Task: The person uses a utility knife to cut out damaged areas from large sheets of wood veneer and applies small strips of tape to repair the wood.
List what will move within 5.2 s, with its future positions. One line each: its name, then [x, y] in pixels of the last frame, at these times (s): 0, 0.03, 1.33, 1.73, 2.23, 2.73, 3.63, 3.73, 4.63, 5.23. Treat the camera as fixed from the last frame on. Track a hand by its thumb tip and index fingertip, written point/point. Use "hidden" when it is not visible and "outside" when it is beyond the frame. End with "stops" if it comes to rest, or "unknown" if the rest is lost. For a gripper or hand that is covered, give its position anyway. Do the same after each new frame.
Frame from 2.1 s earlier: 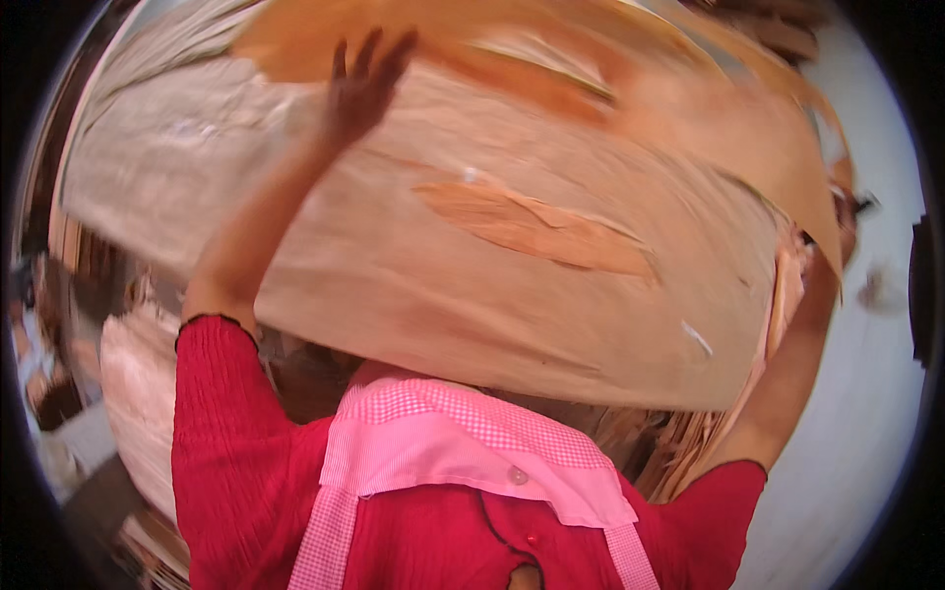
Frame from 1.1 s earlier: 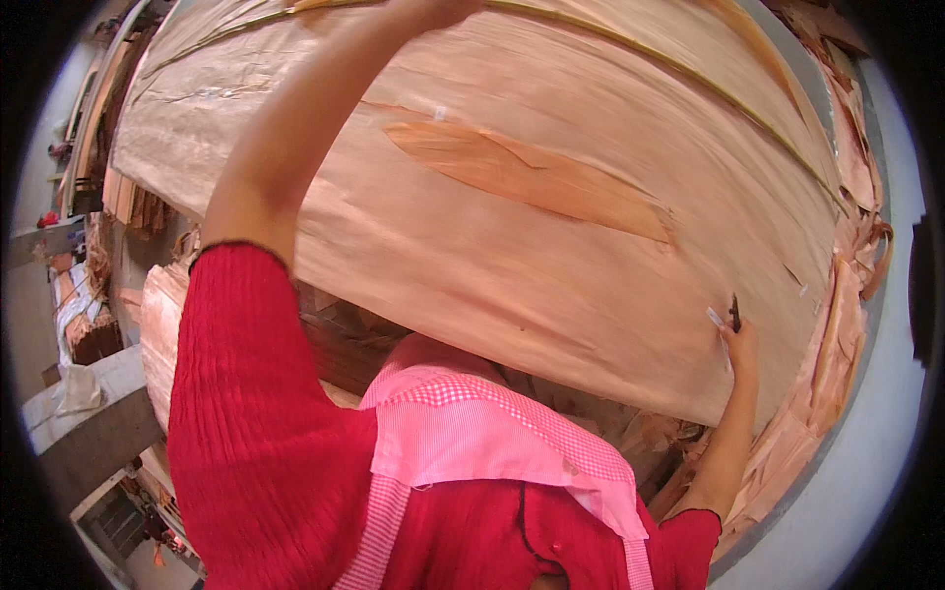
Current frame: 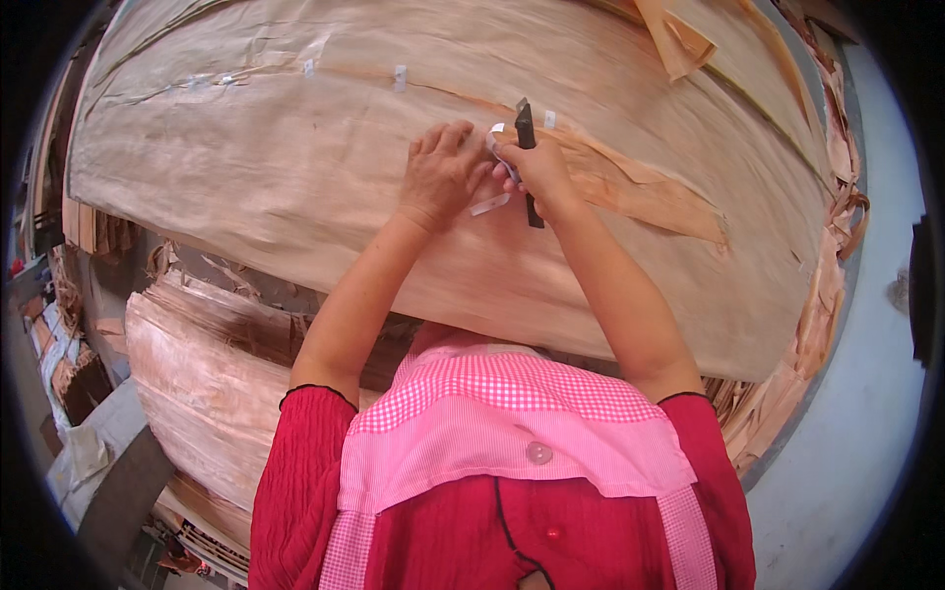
black utility knife: [529, 162] [530, 161] [496, 107] [679, 266] [702, 235] [786, 378] [636, 247] [633, 247] [631, 193] [697, 264]
long oval veneer patch: [617, 183] [617, 183] [617, 183] [619, 185] [657, 182] [642, 199] stops
long pale veneer offcut: hidden hidden hidden hidden [631, 196] [725, 262] hidden hidden hidden hidden
white tape strip: [502, 165] [502, 164] [484, 136] [673, 236] [693, 218] [800, 376] [617, 221] [615, 223] [611, 159] [687, 240]
left hand: [485, 165]/[483, 138] [485, 166]/[484, 138] [450, 107]/[459, 94] [607, 163]/[612, 157] [626, 229]/[638, 212] [739, 286]/[742, 283] [595, 234]/[604, 199] [595, 234]/[604, 201] [583, 183]/[593, 158] [648, 226]/[669, 201]
right hand: [496, 143]/[495, 155] [497, 144]/[496, 155] [501, 129]/[510, 138] [669, 241]/[663, 239] [704, 214]/[693, 204] [788, 372]/[786, 361] [618, 227]/[612, 233] [618, 229]/[611, 233] [615, 171]/[609, 177] [689, 241]/[681, 238]

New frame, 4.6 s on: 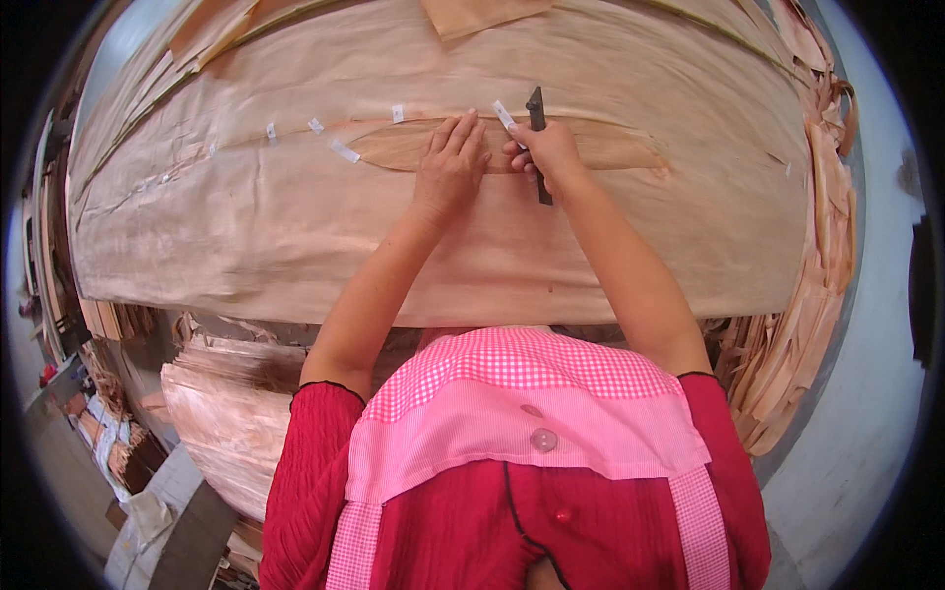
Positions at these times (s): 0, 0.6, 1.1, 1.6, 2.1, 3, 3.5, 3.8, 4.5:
black utility knife: [540, 145] [645, 195] [668, 179] [649, 196] [738, 174] [635, 141] [701, 143] [654, 132] [703, 166]
wide orange veneer sheet: [480, 15] [480, 15] [480, 15] outside [581, 82] [555, 109] stops
white tape strip: [506, 118] [625, 172] hidden hidden hidden hidden hidden hidden hidden
left hand: [483, 153]/[482, 125] [574, 172]/[587, 138] [629, 181]/[644, 161] [457, 4]/[442, 8] [630, 118]/[629, 117] [596, 129]/[592, 107] [627, 138]/[603, 109] [631, 137]/[588, 99] [630, 138]/[613, 105]
right hand: [513, 129]/[512, 136] [626, 174]/[620, 172] [648, 160]/[648, 180] [634, 178]/[628, 170] [720, 158]/[713, 138] [650, 156]/[639, 136] [711, 148]/[691, 134] [666, 138]/[648, 122] [701, 175]/[707, 143]

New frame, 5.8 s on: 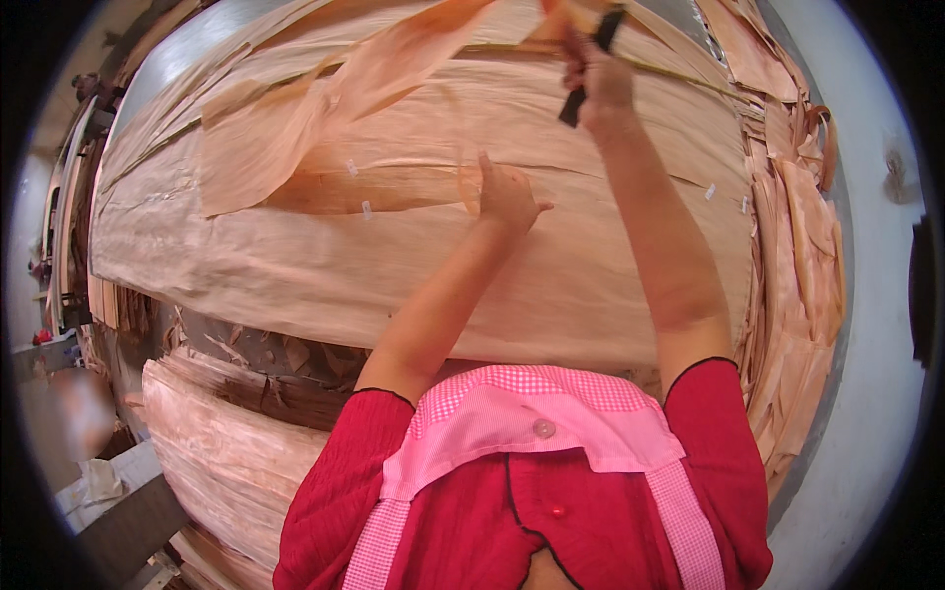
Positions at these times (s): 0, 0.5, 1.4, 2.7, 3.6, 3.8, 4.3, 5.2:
black utility knife: [592, 66] [686, 177] [779, 302] [761, 129] [698, 57] [693, 58] [751, 174] [697, 457]
wide orange veneer sheet: [362, 81] [459, 56] [577, 106] stops
left hand: [549, 201]/[512, 174] [518, 205]/[507, 191] [484, 189]/[471, 176] [652, 288]/[634, 287] [697, 306]/[684, 316] [722, 295]/[710, 298] [772, 322]/[764, 323] [696, 463]/[688, 459]
right hand: [576, 34]/[575, 50] [688, 153]/[682, 163] [774, 293]/[770, 286] [755, 128]/[750, 128] [698, 59]/[694, 61] [688, 64]/[690, 69] [755, 186]/[748, 190] [705, 462]/[680, 475]

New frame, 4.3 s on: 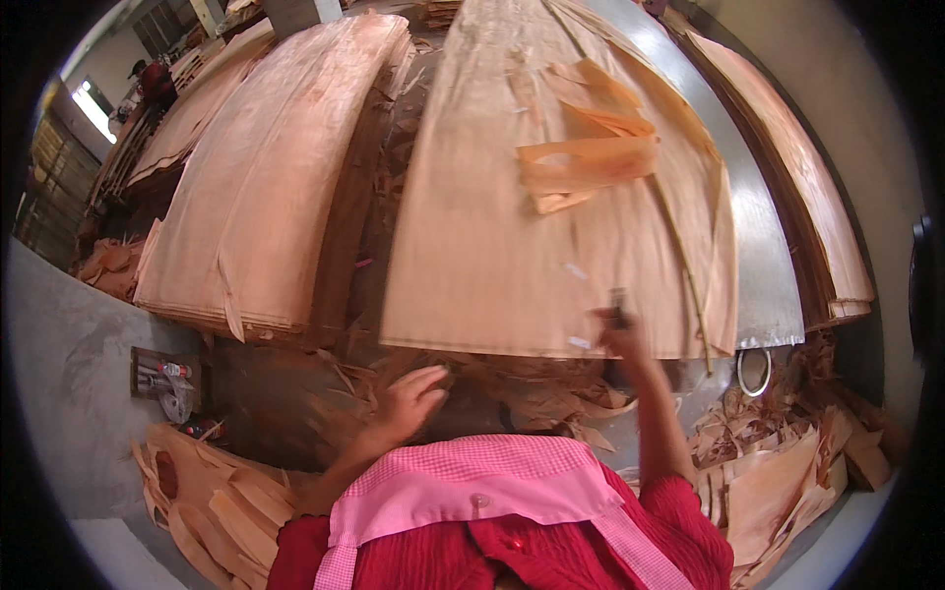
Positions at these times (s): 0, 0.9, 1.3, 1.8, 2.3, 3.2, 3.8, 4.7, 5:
black utility knife: [619, 317] [305, 230] [380, 182] [428, 145] [474, 155] [493, 143] [526, 142] [536, 147] [535, 147]
small orange veneer patch: hidden hidden hidden hidden [539, 127] [495, 135] [539, 140] stops
short white tape strip: hidden hidden hidden [417, 135] [485, 145] [502, 138] [539, 134] stops
left hand: [434, 391]/[433, 369] [295, 241]/[302, 236] [366, 178]/[373, 178] [422, 120]/[421, 122] [537, 116]/[543, 114] [492, 118]/[503, 123] [512, 108]/[519, 107] [516, 116]/[533, 112] [516, 117]/[532, 112]
right hand: [607, 330]/[599, 321] [294, 241]/[294, 219] [365, 189]/[377, 165] [422, 138]/[421, 140] [484, 145]/[485, 149] [500, 137]/[501, 140] [532, 133]/[532, 140] stops

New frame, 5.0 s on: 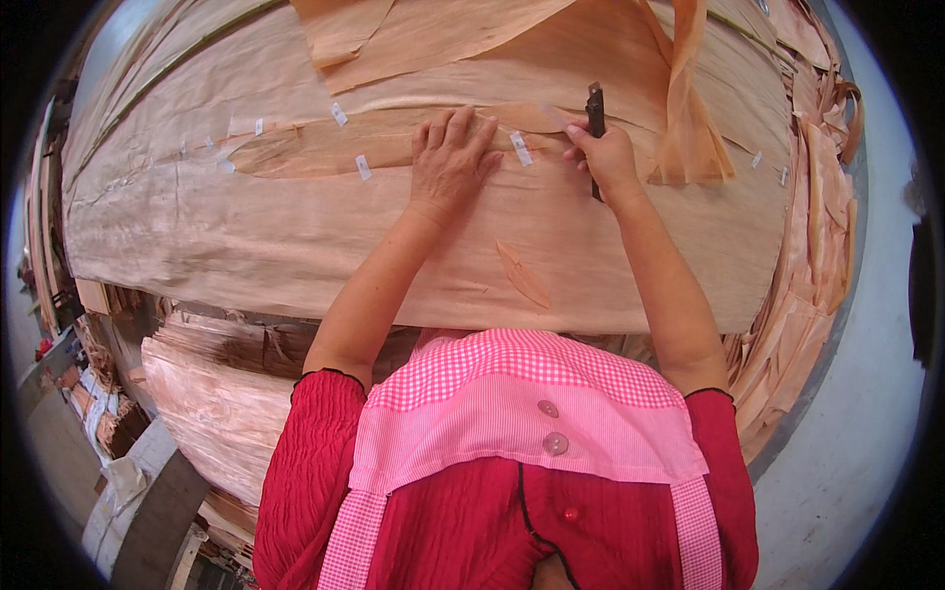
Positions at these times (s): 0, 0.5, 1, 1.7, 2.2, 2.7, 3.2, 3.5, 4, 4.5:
black utility knife: [596, 140] [596, 141] [526, 123] [645, 219] [757, 322] [811, 332] [807, 281] [804, 258] [858, 82] hidden
wide orange veneer sheet: [458, 27] [458, 27] [458, 27] [458, 27] [745, 132] [822, 300] [829, 340] [840, 327] hidden hidden
short white tape strip: [557, 117] [552, 117] [477, 102] [488, 117] stops
long white tape strip: hidden hidden hidden hidden hidden hidden hidden hidden [846, 63] outside
left hand: [497, 158]/[492, 123] [498, 154]/[492, 121] [492, 156]/[489, 122] [504, 152]/[508, 129] [722, 139]/[745, 101] [805, 337]/[813, 338] [801, 236]/[800, 226] [776, 90]/[777, 84] [858, 76]/[856, 68] [781, 27]/[777, 31]
right hand: [569, 127]/[568, 128] [571, 129]/[571, 130] [490, 111]/[491, 120] [624, 213]/[619, 216] [750, 321]/[748, 297] [807, 325]/[804, 325] [807, 369]/[804, 367] [805, 248]/[803, 247] [857, 77]/[850, 66] unknown

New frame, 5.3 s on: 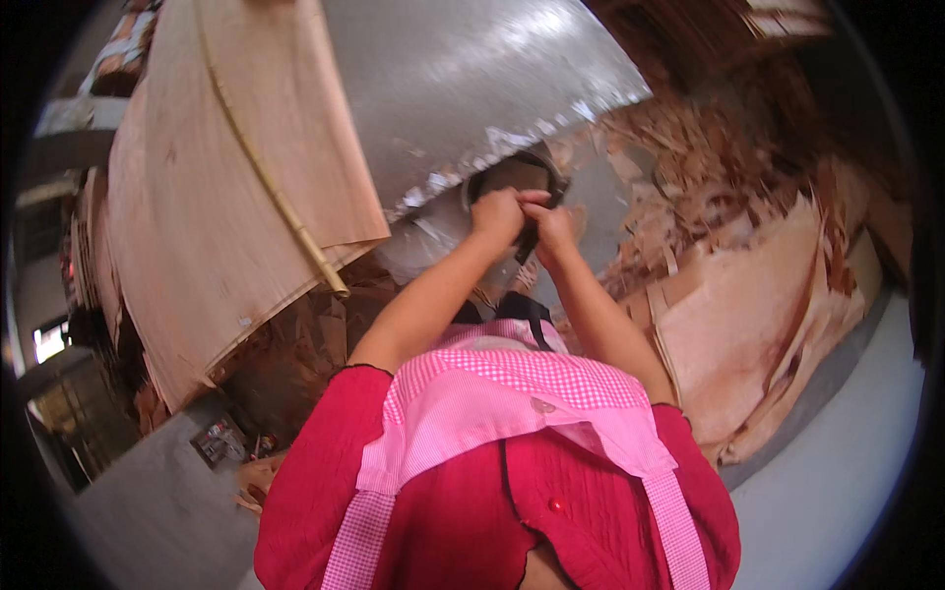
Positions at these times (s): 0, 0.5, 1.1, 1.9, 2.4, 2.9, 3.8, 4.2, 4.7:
black utility knife: [533, 229] [511, 249] [236, 422] [164, 352] [191, 286] [189, 300] [188, 191] [193, 183] [186, 168]
long white tape strip: [414, 358] [353, 387] [235, 454] [158, 353] [188, 297] [187, 297] [176, 216] [177, 229] [172, 201]
left hand: [513, 203]/[510, 205] [313, 405]/[311, 407] [228, 482]/[228, 478] [155, 352]/[153, 347] [137, 244]/[135, 238] [184, 166]/[187, 152] [182, 174]/[186, 161] [181, 171]/[185, 163] [185, 144]/[187, 141]
right hand: [530, 206]/[525, 196] [486, 237]/[477, 232] [236, 431]/[241, 425] [164, 357]/[166, 356] [186, 270]/[188, 271] [192, 285]/[195, 284] [190, 173]/[191, 176] [191, 184]/[194, 187] [187, 151]/[187, 154]

